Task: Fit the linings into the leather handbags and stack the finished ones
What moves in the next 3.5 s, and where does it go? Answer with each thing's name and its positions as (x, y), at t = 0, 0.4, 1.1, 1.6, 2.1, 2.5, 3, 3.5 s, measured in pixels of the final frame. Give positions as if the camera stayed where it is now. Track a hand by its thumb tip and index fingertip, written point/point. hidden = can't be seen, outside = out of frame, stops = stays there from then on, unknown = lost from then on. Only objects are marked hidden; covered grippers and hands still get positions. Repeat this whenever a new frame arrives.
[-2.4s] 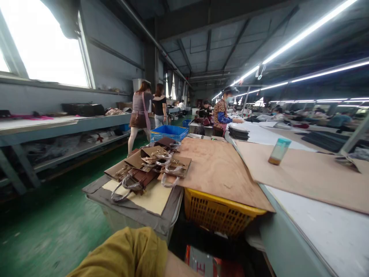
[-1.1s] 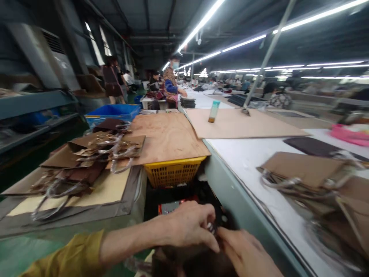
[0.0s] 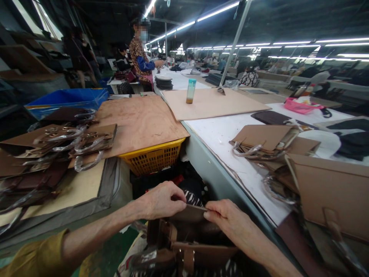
left hand: (180, 206)/(184, 212) (182, 202)/(182, 211) (185, 204)/(180, 213) (187, 204)/(181, 213) (187, 205)/(181, 210) (186, 204)/(177, 211) (182, 207)/(178, 217) (183, 206)/(173, 215)
right hand: (207, 213)/(218, 228) (203, 211)/(209, 227) (203, 207)/(214, 227) (202, 211)/(214, 224) (200, 209)/(210, 226) (201, 208)/(212, 225) (202, 209)/(212, 227) (188, 211)/(190, 221)

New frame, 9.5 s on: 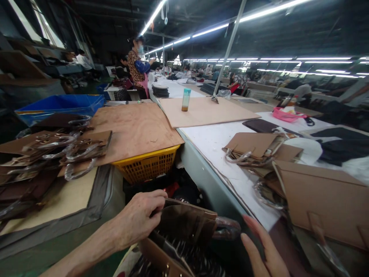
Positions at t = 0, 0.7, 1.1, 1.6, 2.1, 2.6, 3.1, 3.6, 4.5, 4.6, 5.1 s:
brown leather handbag with olive lining: (179, 237) (176, 231) (176, 229) (175, 230) (177, 232) (176, 229) (176, 230) (176, 231) (171, 234) (171, 233) (197, 221)
left hand: (155, 214)/(157, 221) (171, 209)/(168, 216) (164, 205)/(162, 210) (169, 205)/(164, 208) (170, 206)/(165, 208) (167, 199)/(163, 204) (165, 198)/(162, 202) (166, 199)/(164, 203) (161, 211)/(170, 199) (158, 207)/(169, 199) (182, 196)/(180, 168)
right hand: (244, 236)/(245, 218) (201, 203)/(196, 206) (198, 199)/(194, 206) (197, 202)/(197, 208) (199, 203)/(202, 213) (198, 201)/(200, 214) (197, 203)/(200, 217) (199, 205)/(201, 217) (183, 200)/(184, 211) (183, 201)/(185, 212) (219, 192)/(215, 197)

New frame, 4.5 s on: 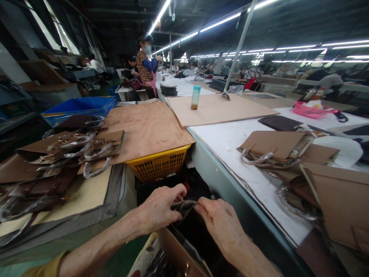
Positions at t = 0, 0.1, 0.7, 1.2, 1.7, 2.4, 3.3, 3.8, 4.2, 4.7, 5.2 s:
brown leather handbag with olive lining: (189, 242) (188, 240) (219, 232) (227, 231) (202, 249) (193, 250) (178, 252) (178, 250) (176, 251) stops
left hand: (177, 216)/(185, 202) (173, 211)/(184, 203) (200, 202)/(196, 170) unknown
right hand: (199, 205)/(201, 216) (199, 206)/(201, 217) (243, 199)/(238, 204) (257, 198)/(248, 194) (238, 205)/(244, 218) (234, 217)/(228, 210) (184, 234)/(183, 241) (183, 227)/(179, 234) (177, 227)/(164, 235) (174, 234)/(153, 229) (174, 236)/(155, 236)

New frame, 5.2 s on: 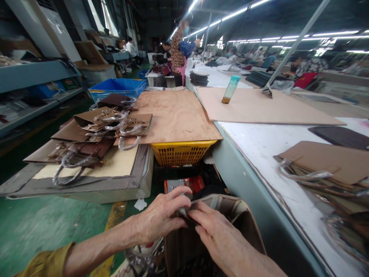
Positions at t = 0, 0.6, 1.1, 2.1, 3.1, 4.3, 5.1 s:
brown leather handbag with olive lining: (203, 242) (204, 240) (204, 239) (209, 240) (212, 245) (238, 264) (234, 265)
left hand: (184, 224)/(190, 211) (186, 216)/(186, 215) (187, 217)/(191, 212) (191, 210)/(191, 222) (193, 213)/(190, 223) (213, 225)/(225, 232) (220, 231)/(228, 240)
right hand: (201, 226)/(182, 219) (202, 214)/(193, 218) (205, 208)/(207, 218) (219, 205)/(215, 212) (219, 203)/(217, 209) (280, 248)/(264, 245) (268, 239)/(256, 235)

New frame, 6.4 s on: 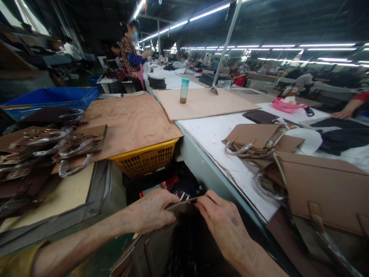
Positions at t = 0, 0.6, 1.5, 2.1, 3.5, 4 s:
brown leather handbag with olive lining: (180, 243) (180, 242) (181, 242) (182, 241) (195, 242) (195, 242)
left hand: (170, 219)/(178, 224) (170, 221)/(175, 226) (184, 202)/(180, 206) (190, 200)/(186, 204) (197, 203)/(189, 211) (196, 204)/(189, 211)
right hand: (201, 204)/(197, 209) (201, 201)/(199, 204) (198, 198)/(196, 204) (208, 207)/(202, 188) (212, 202)/(213, 217) (204, 202)/(205, 211)

